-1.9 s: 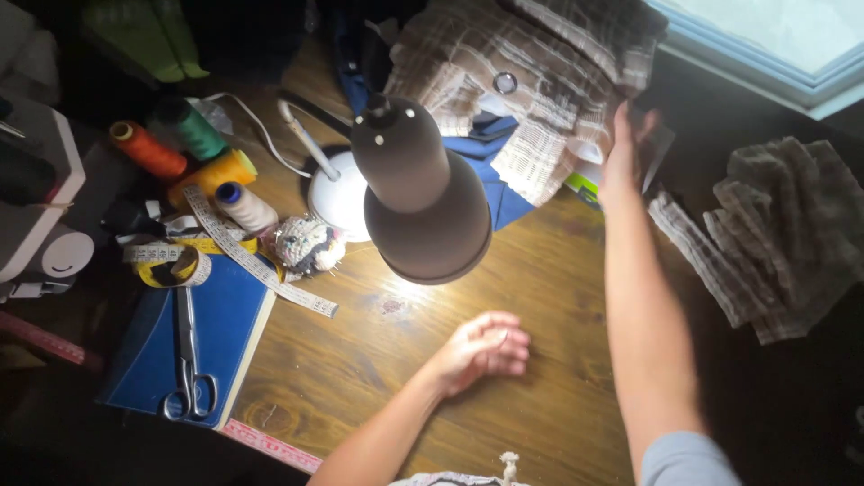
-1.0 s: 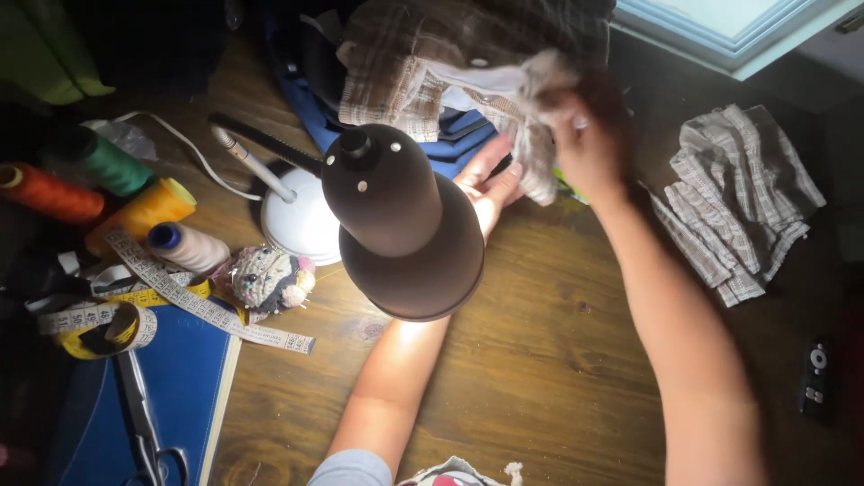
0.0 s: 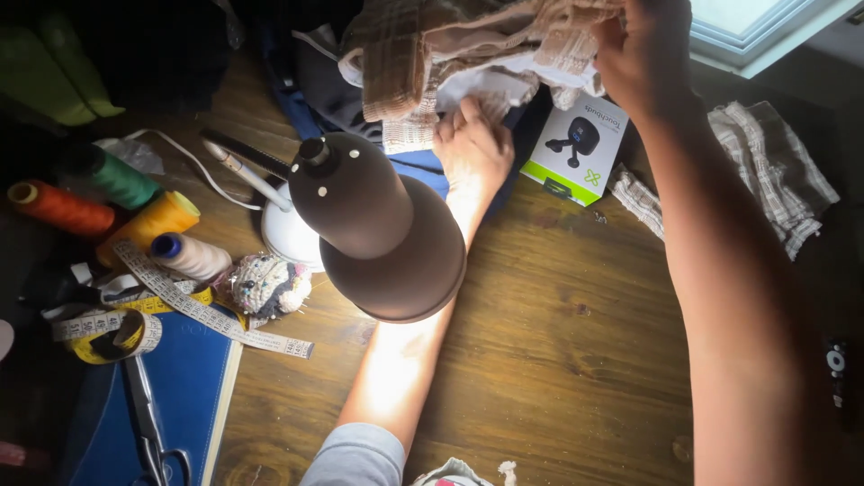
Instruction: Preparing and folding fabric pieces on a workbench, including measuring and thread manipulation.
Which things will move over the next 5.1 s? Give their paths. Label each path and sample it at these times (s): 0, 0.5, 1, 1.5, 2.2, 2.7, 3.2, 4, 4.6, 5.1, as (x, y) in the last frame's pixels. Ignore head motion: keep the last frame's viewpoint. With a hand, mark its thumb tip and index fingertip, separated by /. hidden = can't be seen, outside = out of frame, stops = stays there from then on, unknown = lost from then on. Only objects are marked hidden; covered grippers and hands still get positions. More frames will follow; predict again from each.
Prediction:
plaid garment with metal button: (466, 64) (464, 57) (484, 46) (493, 47) (479, 62) (422, 130) (422, 130) (422, 130) (422, 130) hidden
long plaid fabric panel: (769, 169) (769, 169) (769, 169) (769, 169) (769, 169) (769, 169) (769, 169) (774, 232) (745, 400) (714, 418)
narrow plaid fabric strip: hidden hidden hidden hidden hidden hidden (618, 360) (525, 403) (476, 369) (442, 376)
narrow plaid fabric strip: (637, 200) (637, 200) (637, 200) (637, 200) (637, 200) (637, 200) (637, 200) (651, 406) (510, 334) (459, 330)
left hand: (503, 134)/(472, 104) (531, 127)/(526, 102) (453, 127)/(412, 103) (483, 164)/(450, 150) (399, 111)/(388, 100) (468, 186)/(440, 163) (593, 415)/(620, 372) (596, 417)/(607, 386) (550, 367)/(533, 332) (547, 400)/(505, 334)

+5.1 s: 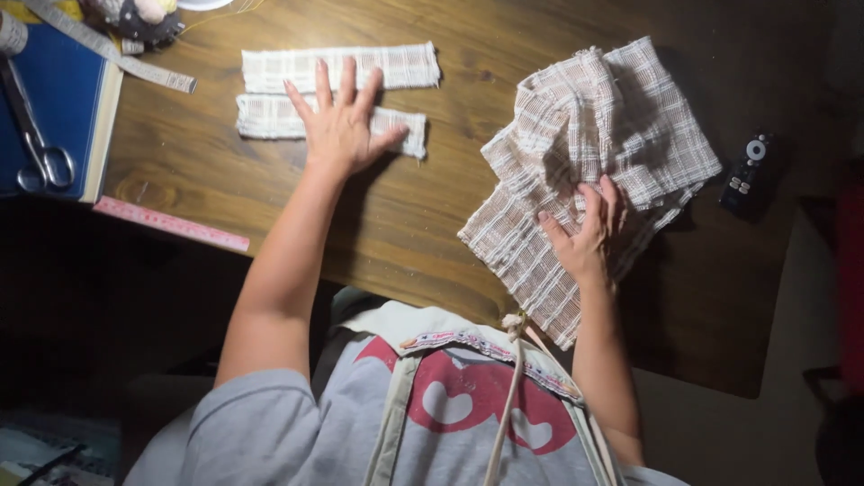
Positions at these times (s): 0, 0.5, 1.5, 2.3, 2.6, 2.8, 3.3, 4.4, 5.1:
long plaid fabric panel: (591, 169) (572, 197) (529, 204) (558, 189) (547, 150) (538, 154) (518, 195) (466, 194) (427, 189)
narrow plaid fabric strip: (331, 126) (329, 113) (329, 113) (329, 113) (329, 113) (329, 113) (329, 113) (329, 113) (369, 181)
left hand: (415, 128)/(384, 69) (486, 289)/(505, 246) (452, 267)/(440, 199) (397, 267)/(393, 189) (417, 260)/(406, 205) (398, 225)/(390, 199) (359, 240)/(360, 230) (347, 277)/(350, 257) (294, 235)/(278, 228)
right hand: (543, 217)/(578, 187) (640, 208)/(650, 193) (577, 178)/(596, 163) (740, 79)/(731, 57) (824, 29)/outside (599, 160)/(609, 126) (569, 182)/(585, 135) (465, 162)/(485, 129) (430, 143)/(433, 135)

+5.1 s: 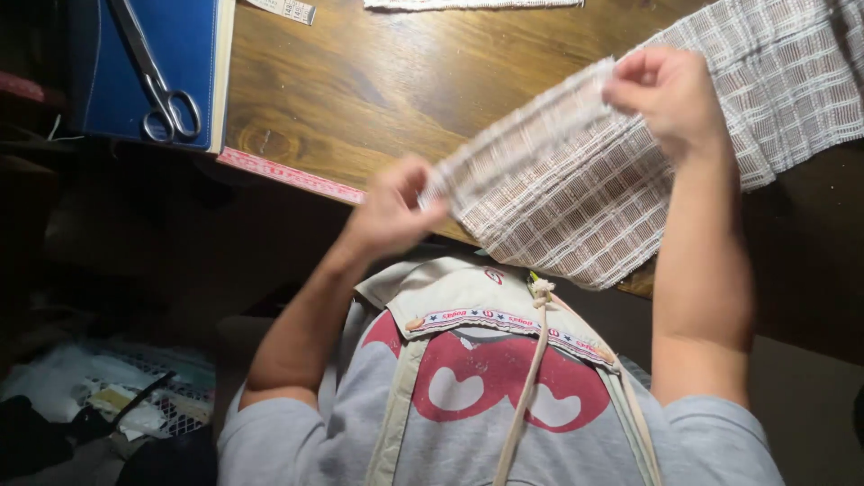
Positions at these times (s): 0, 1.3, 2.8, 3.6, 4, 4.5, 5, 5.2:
narrow plaid fabric strip: (524, 135) (552, 137) (559, 136) (557, 131) (594, 100) (595, 104) (525, 157) (525, 157)
left hand: (447, 197)/(433, 189) (466, 193)/(472, 174) (492, 219)/(479, 206) (517, 170)/(518, 166) (595, 147)/(586, 136) (601, 143)/(591, 139) (511, 126)/(511, 116) (429, 57)/(436, 45)
right hand: (594, 89)/(601, 80) (474, 219)/(485, 200) (490, 180)/(499, 180) (566, 133)/(576, 130) (605, 122)/(613, 115) (624, 157)/(630, 160) (502, 118)/(498, 106) (472, 85)/(469, 69)

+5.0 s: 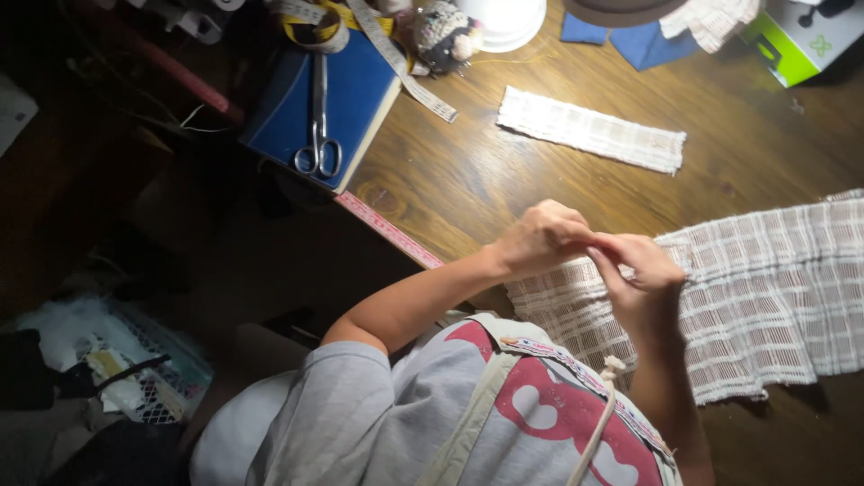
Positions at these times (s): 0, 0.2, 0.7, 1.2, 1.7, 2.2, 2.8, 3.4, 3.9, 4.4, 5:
long plaid fabric panel: (736, 297) (736, 297) (736, 297) (736, 297) (736, 297) (736, 297) (736, 297) (736, 297) (736, 297) (758, 338) (747, 343)
narrow plaid fabric strip: (581, 277) (581, 277) (581, 277) (581, 277) (581, 277) (581, 277) (581, 277) (581, 277) (581, 277) (653, 261) (598, 246)
narrow plaid fabric strip: (591, 131) (591, 131) (591, 131) (591, 131) (585, 129) (584, 127) (567, 131) (596, 134) stops
left hand: (598, 253)/(599, 244) (553, 182)/(562, 176) (443, 6)/(444, 8) outside/(420, 18) outside/(437, 12) (466, 27)/outside (611, 192)/(613, 153) (523, 136)/(531, 127) (400, 10)/(386, 13) (605, 303)/(658, 267) (590, 270)/(622, 240)
right hand: (596, 247)/(598, 236) (583, 215)/(586, 203) (602, 248)/(603, 244) (640, 200)/(640, 196) (640, 148)/(647, 139) (656, 154)/(662, 145) (642, 157)/(655, 162) (590, 229)/(607, 220) (689, 347)/(691, 349) (686, 369)/(738, 356) (755, 400)/(780, 392)

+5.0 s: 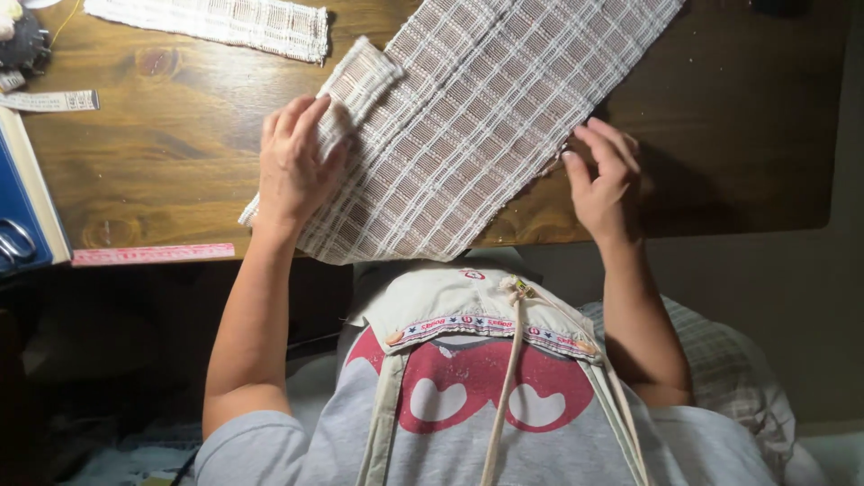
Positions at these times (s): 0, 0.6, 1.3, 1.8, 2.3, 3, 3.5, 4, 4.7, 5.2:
long plaid fabric panel: (486, 115) (508, 84) (443, 78) (423, 95) (426, 68) (434, 109) (452, 131) (461, 135) (462, 81) (464, 85)
narrow plaid fabric strip: (331, 119) (315, 130) (224, 127) (163, 144) (122, 95) stops
left hand: (346, 147)/(333, 99) (512, 160)/(517, 84) (353, 161)/(344, 109) (282, 142)/(270, 147) (239, 70)/(213, 80) (273, 81)/(298, 57) (309, 54)/(325, 35) (374, 34)/(371, 21) outside unknown
right hand: (564, 154)/(576, 130) (580, 169)/(579, 162) (551, 71)/(570, 45) outside (756, 8)/outside (767, 106)/(763, 95) (819, 138)/(846, 135) (827, 151)/(833, 142) (728, 125)/(781, 88) (724, 139)/(765, 111)

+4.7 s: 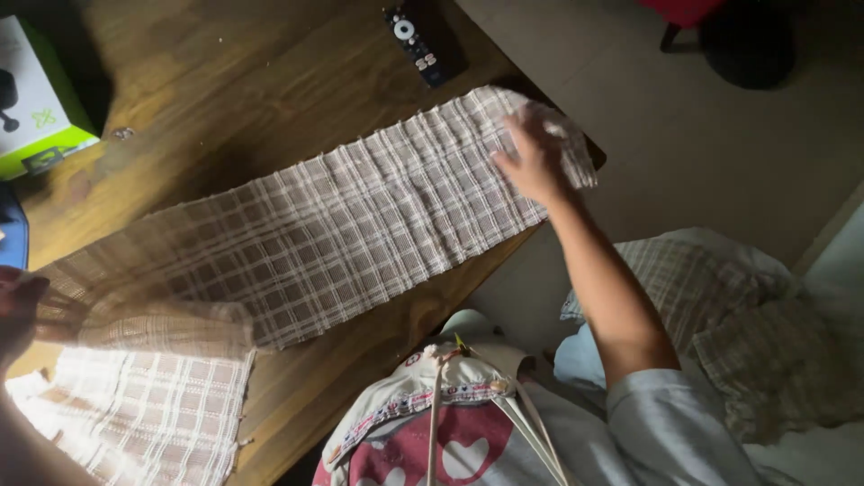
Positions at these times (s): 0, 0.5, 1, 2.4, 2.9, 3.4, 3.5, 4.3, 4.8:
long plaid fabric panel: (304, 250) (308, 249) (297, 256) hidden hidden (358, 237) (350, 243) (346, 280) (348, 288)
right hand: (499, 153)/(506, 116) (506, 162)/(513, 130) (518, 127)/(525, 75) unknown

